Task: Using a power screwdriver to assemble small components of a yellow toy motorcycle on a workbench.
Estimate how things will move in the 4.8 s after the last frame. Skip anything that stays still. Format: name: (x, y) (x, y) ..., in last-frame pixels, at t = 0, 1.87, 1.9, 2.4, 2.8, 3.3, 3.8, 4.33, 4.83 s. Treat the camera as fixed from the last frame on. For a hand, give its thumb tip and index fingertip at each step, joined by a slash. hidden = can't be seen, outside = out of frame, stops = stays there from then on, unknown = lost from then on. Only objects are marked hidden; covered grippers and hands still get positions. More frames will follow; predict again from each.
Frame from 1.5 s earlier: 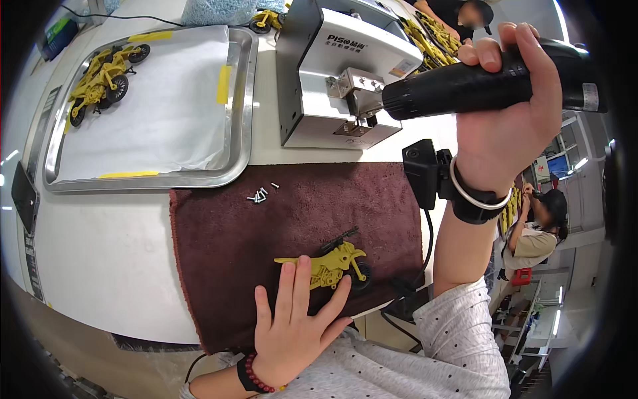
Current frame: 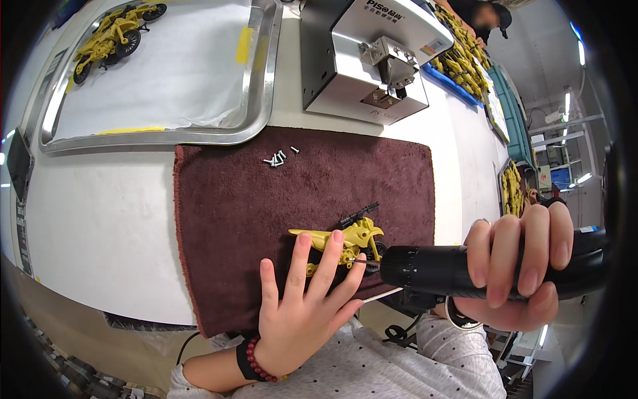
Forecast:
black power screwdriver: (488, 269) (528, 86) (526, 84) (516, 68) (515, 61) (512, 59) (526, 208) (483, 291) (466, 287)
left hand: (355, 302)/(350, 273) (354, 297)/(357, 253) (354, 296)/(356, 251) (353, 296)/(356, 251) (352, 297)/(356, 252) (354, 297)/(357, 252) (356, 300)/(360, 250) (350, 310)/(345, 261) (351, 307)/(339, 271)
right hand: (543, 297)/(563, 248) (575, 71)/(563, 48) (568, 62)/(554, 38) (551, 40)/(547, 29) (544, 28)/(537, 17) (541, 24)/(532, 15) (604, 202)/(603, 166) (542, 325)/(573, 263) (512, 324)/(550, 257)

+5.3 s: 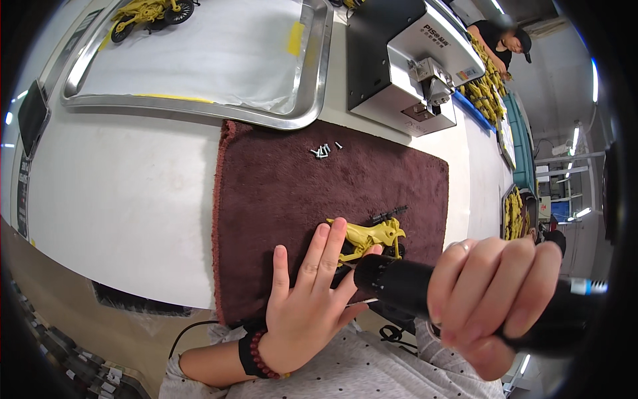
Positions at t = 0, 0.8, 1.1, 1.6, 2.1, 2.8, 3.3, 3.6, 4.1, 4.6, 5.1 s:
black power screwdriver: (474, 302) (551, 183) (545, 120) (542, 111) (540, 105) (538, 107) (536, 132) (505, 230) (486, 217) (469, 216) (461, 205)

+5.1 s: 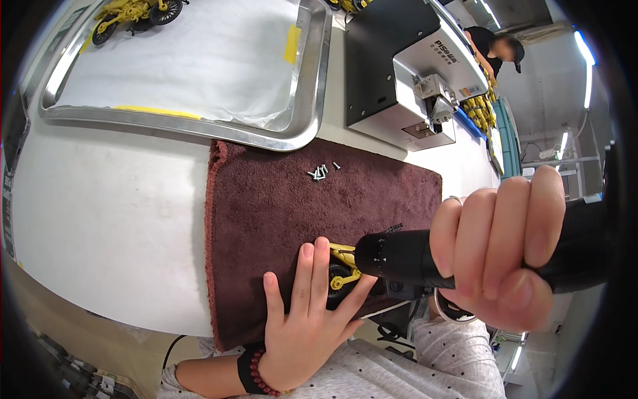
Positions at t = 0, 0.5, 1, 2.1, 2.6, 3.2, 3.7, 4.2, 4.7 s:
black power screwdriver: (478, 254) (514, 282) (522, 267) (507, 280) (512, 284) (512, 286) (509, 291) (513, 287) (509, 283)
yellow toy motorcycle: (355, 262) (358, 260) (358, 259) (383, 304) (389, 315) (396, 316) (365, 310) (345, 291) (349, 310)
left hand: (360, 318)/(371, 269) (355, 320)/(373, 267) (363, 305)/(371, 262) (383, 317)/(386, 286) (406, 341)/(410, 309) (411, 348)/(424, 323) (371, 354)/(378, 345) (357, 336)/(341, 308) (323, 348)/(308, 298)
right hand: (492, 293)/(538, 239) (559, 331)/(590, 259) (561, 291)/(572, 250) (558, 295)/(563, 267) (560, 301)/(567, 273) (557, 304)/(564, 276) (555, 307)/(562, 284) (562, 296)/(562, 285) (557, 292)/(555, 282)

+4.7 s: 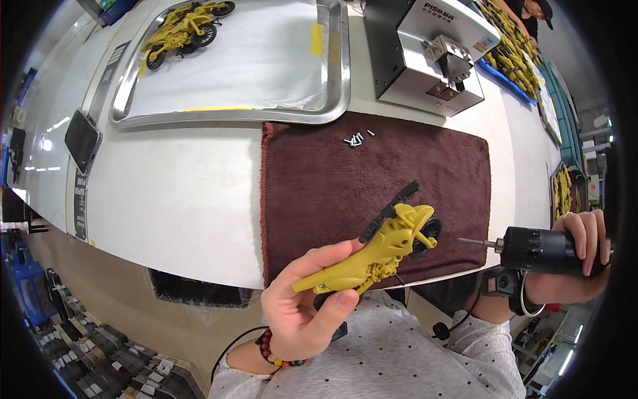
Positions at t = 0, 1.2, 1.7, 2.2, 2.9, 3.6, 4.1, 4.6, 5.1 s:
black power screwdriver: (556, 251) hidden hidden hidden (546, 233) (583, 214) (547, 242) (568, 223) (567, 98)
yellow toy motorcycle: (174, 37) (174, 37) (174, 37) (174, 37) (186, 38) (412, 208) (400, 214) stops
left hand: (352, 297)/(337, 242) (186, 278)/(182, 277) (100, 311)/(103, 306) (161, 358)/(166, 348) (180, 49)/(177, 24) (409, 237)/(416, 201) (443, 302)/(443, 256) (327, 297)/(316, 308) (366, 297)/(365, 241)

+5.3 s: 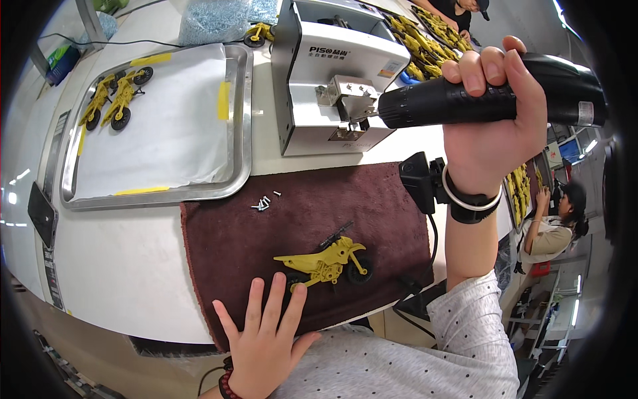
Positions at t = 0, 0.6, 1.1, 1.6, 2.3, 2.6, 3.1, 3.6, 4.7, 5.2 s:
black power screwdriver: (486, 99) (476, 88) (462, 61) (493, 242) (471, 259) (459, 259) (453, 275) (467, 286) (474, 83) (464, 81)
right hand: (520, 69)/(507, 38) (504, 56)/(489, 26) (460, 5)/outside (546, 261)/(556, 190) (514, 278)/(526, 230) (498, 283)/(514, 238) (461, 310)/(491, 279) (527, 282)/(520, 271) (544, 50)/(528, 30) (531, 40)/(515, 24)

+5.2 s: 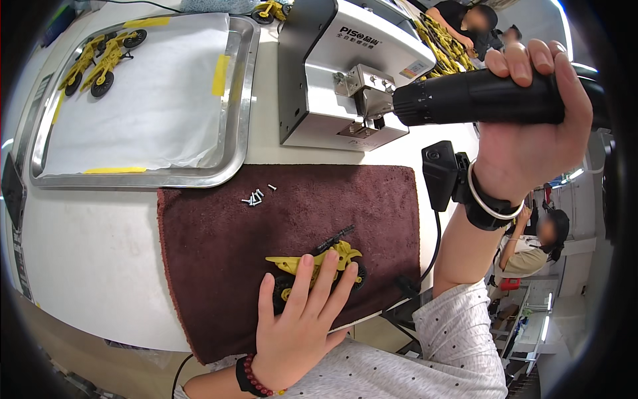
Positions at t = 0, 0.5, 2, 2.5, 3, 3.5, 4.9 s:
black power screwdriver: (495, 98) (500, 87) (468, 264) (463, 264) (460, 255) (523, 206) (516, 154)
left hand: (340, 331)/(351, 272) (339, 331)/(352, 273) (338, 324)/(352, 270) (340, 325)/(352, 270) (339, 326)/(350, 270) (337, 328)/(356, 270) (340, 325)/(363, 278)

